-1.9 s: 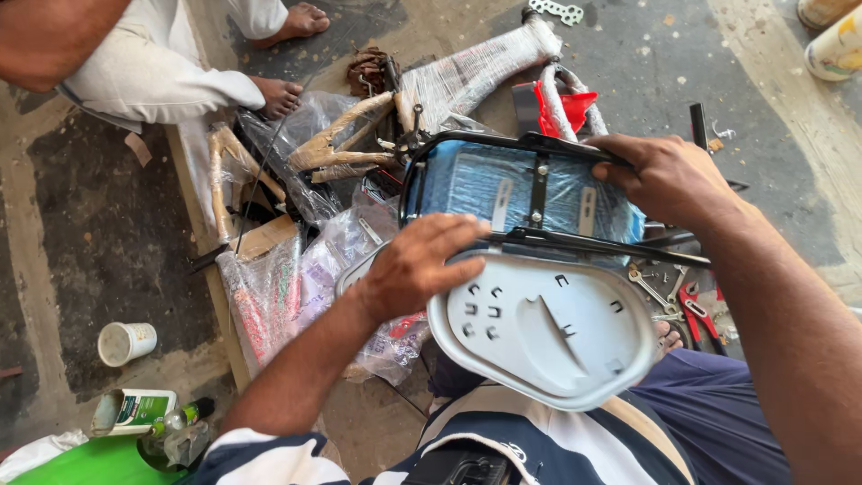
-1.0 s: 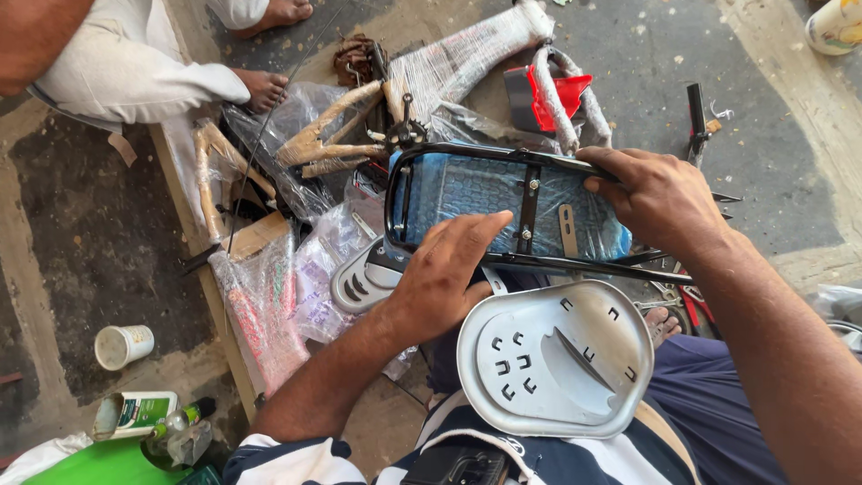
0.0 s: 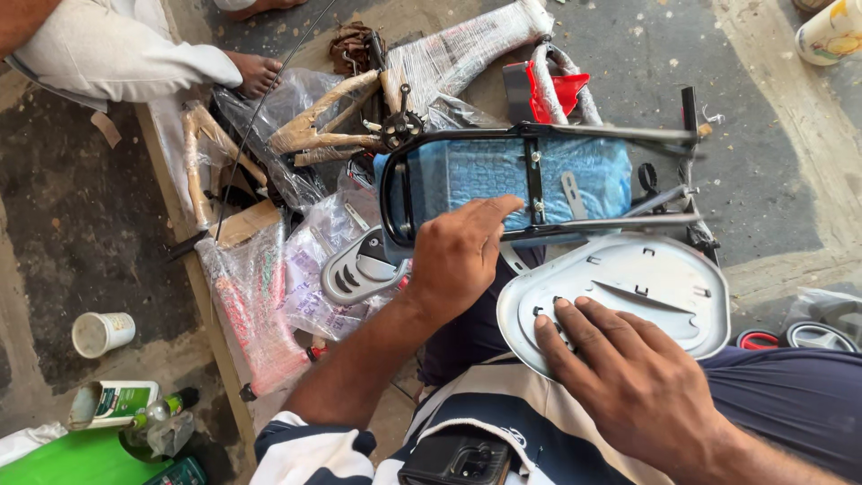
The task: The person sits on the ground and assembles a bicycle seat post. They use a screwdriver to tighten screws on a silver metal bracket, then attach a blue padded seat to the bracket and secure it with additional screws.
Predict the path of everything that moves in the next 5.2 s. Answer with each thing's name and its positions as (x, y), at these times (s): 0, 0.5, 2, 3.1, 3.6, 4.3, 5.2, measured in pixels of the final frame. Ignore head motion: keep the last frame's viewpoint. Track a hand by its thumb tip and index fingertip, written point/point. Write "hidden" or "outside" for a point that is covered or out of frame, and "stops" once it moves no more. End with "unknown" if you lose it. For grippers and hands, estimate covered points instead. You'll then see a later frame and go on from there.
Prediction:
blue padded seat with black metal rack: (515, 183) (524, 189) (529, 126) (486, 195) (501, 149) (485, 149) (521, 119)
large silver oval plate with bracket: (613, 303) (621, 291) (537, 196) (548, 122) (580, 144) (583, 135) (557, 234)
left hand: (501, 227)/(516, 200) (514, 241)/(519, 219) (476, 174)/(474, 156) (464, 168)/(465, 150) (488, 166)/(484, 153) (483, 177)/(485, 158) (497, 188)/(491, 173)
right hand: (577, 368)/(549, 322) (584, 343)/(552, 302) (611, 229)/(610, 198) (567, 272)/(570, 264) (509, 197)/(508, 183) (499, 183)/(500, 174) (638, 272)/(644, 257)

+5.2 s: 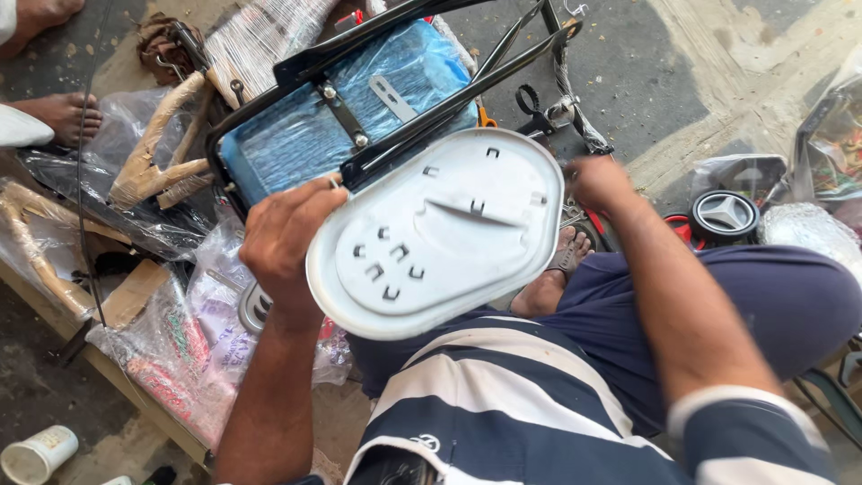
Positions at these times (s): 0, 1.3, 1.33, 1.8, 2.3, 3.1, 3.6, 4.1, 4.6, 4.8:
blue padded seat with black metal rack: (347, 115) (350, 159) (353, 156) (346, 160) stops
large silver oval plate with bracket: (438, 232) (469, 265) (470, 266) (470, 280) stops
left hand: (354, 205)/(338, 191) (401, 247)/(389, 233) (402, 247)/(390, 233) (406, 248)/(399, 230) (405, 242)/(398, 225) (407, 242)/(397, 227) (412, 246)/(399, 227) stops
right hand: (563, 190)/(565, 172) (671, 66)/(686, 63) (667, 72)/(677, 63) (398, 216)/(389, 206) (413, 215)/(399, 206) (404, 210)/(411, 189) stops

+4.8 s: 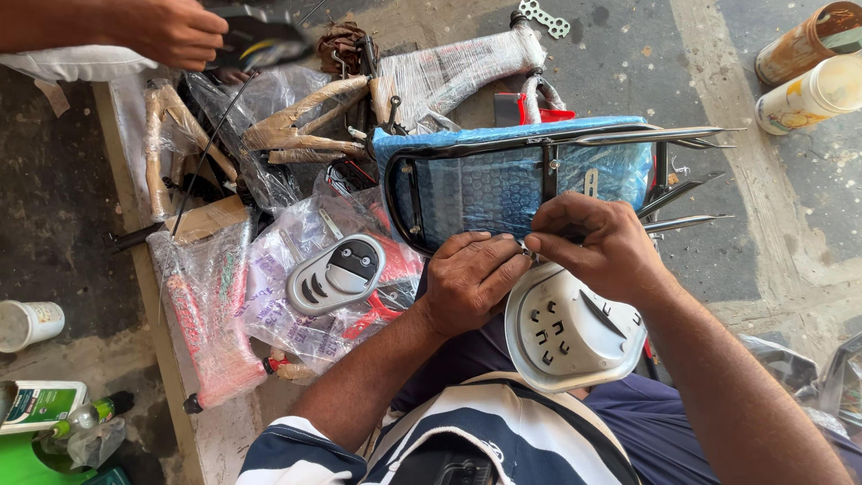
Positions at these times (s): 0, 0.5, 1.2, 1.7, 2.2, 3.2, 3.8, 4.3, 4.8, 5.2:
right hand: (531, 246)/(539, 230) (531, 249)/(541, 232) (536, 244)/(537, 225) (527, 244)/(532, 228) (531, 243)/(533, 224) (522, 242)/(533, 224) (557, 211)/(549, 209) (590, 202)/(572, 199) (579, 204)/(568, 197) (564, 206)/(561, 201)

